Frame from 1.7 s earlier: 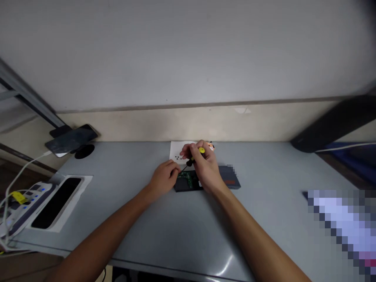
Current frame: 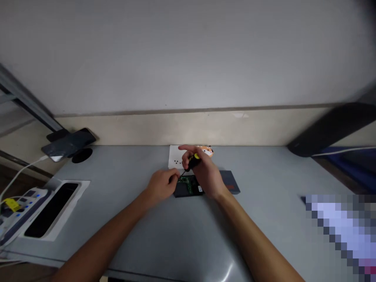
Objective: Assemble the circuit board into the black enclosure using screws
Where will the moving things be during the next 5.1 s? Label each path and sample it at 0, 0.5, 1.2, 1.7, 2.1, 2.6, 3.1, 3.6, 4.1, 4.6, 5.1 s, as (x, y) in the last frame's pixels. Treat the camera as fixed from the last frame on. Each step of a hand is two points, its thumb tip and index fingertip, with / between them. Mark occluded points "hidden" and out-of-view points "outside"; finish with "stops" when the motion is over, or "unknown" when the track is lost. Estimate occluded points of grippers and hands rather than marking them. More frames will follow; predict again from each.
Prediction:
right hand: (198, 147)/(181, 151) (195, 150)/(198, 159) (208, 144)/(199, 153) (195, 150)/(197, 153) (194, 150)/(192, 156) (202, 145)/(185, 151) (203, 145)/(200, 157) (195, 149)/(197, 155) (201, 146)/(192, 152) (202, 145)/(189, 148) (206, 143)/(193, 147)

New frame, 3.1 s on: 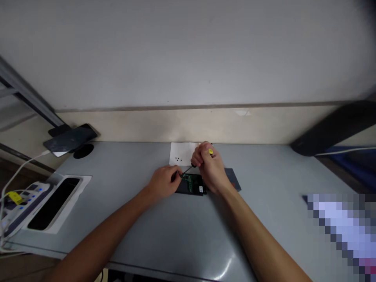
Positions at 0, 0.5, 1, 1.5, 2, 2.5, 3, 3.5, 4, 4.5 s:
right hand: (206, 142)/(202, 154) (197, 146)/(198, 152) (203, 143)/(194, 149) (205, 142)/(191, 145) (209, 140)/(195, 144) (200, 144)/(201, 153) (196, 147)/(200, 158) (201, 146)/(197, 153) (209, 139)/(197, 145) (211, 140)/(200, 145)

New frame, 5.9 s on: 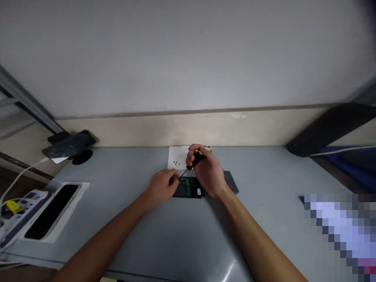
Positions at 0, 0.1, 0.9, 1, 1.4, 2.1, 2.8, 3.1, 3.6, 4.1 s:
black and yellow screwdriver: (196, 160) (192, 161) (190, 169) (188, 170) (197, 167) (189, 169) (194, 167) (197, 160) (227, 173) (244, 174)
dark vented enclosure cover: (230, 182) (230, 182) (230, 182) (230, 182) (230, 182) (230, 182) (230, 182) (230, 182) (217, 183) (224, 176)
left hand: (175, 179)/(180, 179) (175, 179)/(180, 179) (177, 182)/(179, 182) (177, 182)/(179, 183) (177, 182)/(179, 183) (176, 182)/(179, 183) (175, 182)/(180, 183) (175, 182)/(180, 182) (181, 205)/(187, 178) (180, 204)/(185, 176)
right hand: (201, 146)/(193, 150) (199, 147)/(193, 154) (196, 152)/(186, 155) (194, 154)/(187, 159) (193, 152)/(195, 163) (181, 160)/(190, 161) (191, 154)/(192, 161) (192, 153)/(191, 153) (218, 191)/(209, 169) (229, 184)/(221, 171)

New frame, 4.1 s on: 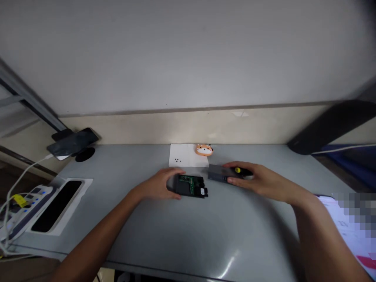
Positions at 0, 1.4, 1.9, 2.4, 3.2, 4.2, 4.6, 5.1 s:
black and yellow screwdriver: (243, 171) (212, 181) (243, 159) (203, 163) (211, 166) (211, 167) (207, 160) (200, 161)
dark vented enclosure cover: (224, 174) (194, 182) (194, 181) (194, 180) (194, 177) stops
left hand: (180, 200)/(186, 173) (186, 197)/(186, 172) (182, 181)/(185, 178) (185, 187)/(184, 179) (185, 188)/(183, 171) (183, 184)/(181, 181) stops
right hand: (229, 181)/(221, 168) (203, 187)/(195, 174) (251, 146)/(244, 153) (206, 164)/(203, 161) (222, 153)/(215, 161) (219, 154)/(213, 163) (216, 155)/(210, 156) (205, 162)/(202, 158)

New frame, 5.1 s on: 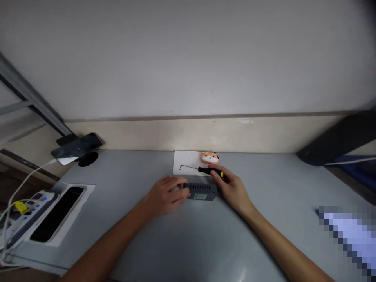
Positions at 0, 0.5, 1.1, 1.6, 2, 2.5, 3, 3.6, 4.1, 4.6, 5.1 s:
black and yellow screwdriver: (206, 170) (230, 166) (228, 173) (229, 174) (229, 174) (227, 166) (205, 170) (212, 167) (221, 166) (228, 166) (229, 165)
black enclosure base with circuit board: (200, 194) (190, 188) (191, 188) (194, 189) (195, 189) (194, 189) (198, 194) (197, 194) (194, 193) (199, 199) (199, 197)
dark vented enclosure cover: (201, 187) (191, 181) (193, 180) (196, 183) (197, 182) (196, 182) (198, 188) (197, 187) (195, 183) (200, 203) (202, 204)
small black screw: hidden hidden hidden hidden hidden (182, 167) (182, 165) (187, 163) (194, 166) (199, 165) (200, 164)
left hand: (186, 193)/(188, 194) (178, 187)/(182, 184) (185, 185)/(191, 180) (191, 193)/(198, 183) (192, 194)/(199, 184) (190, 191)/(199, 187) (192, 195)/(205, 191) (191, 195)/(206, 190) (185, 190)/(186, 186) (188, 188)/(188, 191) (191, 215)/(195, 189)
right hand: (212, 171)/(208, 166) (242, 160)/(236, 162) (237, 163)/(233, 167) (238, 164)/(234, 168) (238, 163)/(234, 168) (240, 161)/(233, 163) (212, 173)/(207, 167) (222, 165)/(216, 163) (237, 160)/(226, 163) (244, 158)/(233, 162) (246, 158)/(235, 162)

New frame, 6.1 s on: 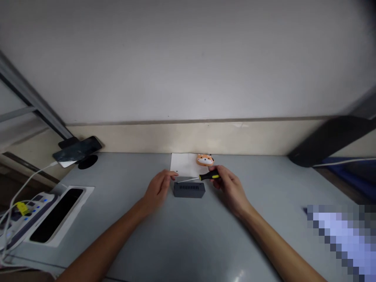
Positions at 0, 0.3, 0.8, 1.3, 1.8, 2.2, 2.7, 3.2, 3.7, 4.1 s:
left hand: (169, 177)/(178, 177) (170, 182)/(179, 180) (170, 183)/(178, 181) (172, 184)/(179, 183) (170, 182)/(176, 180) (171, 183)/(178, 181) (171, 184)/(178, 182) (174, 187)/(180, 182) (173, 185)/(179, 183) (172, 184)/(178, 183)

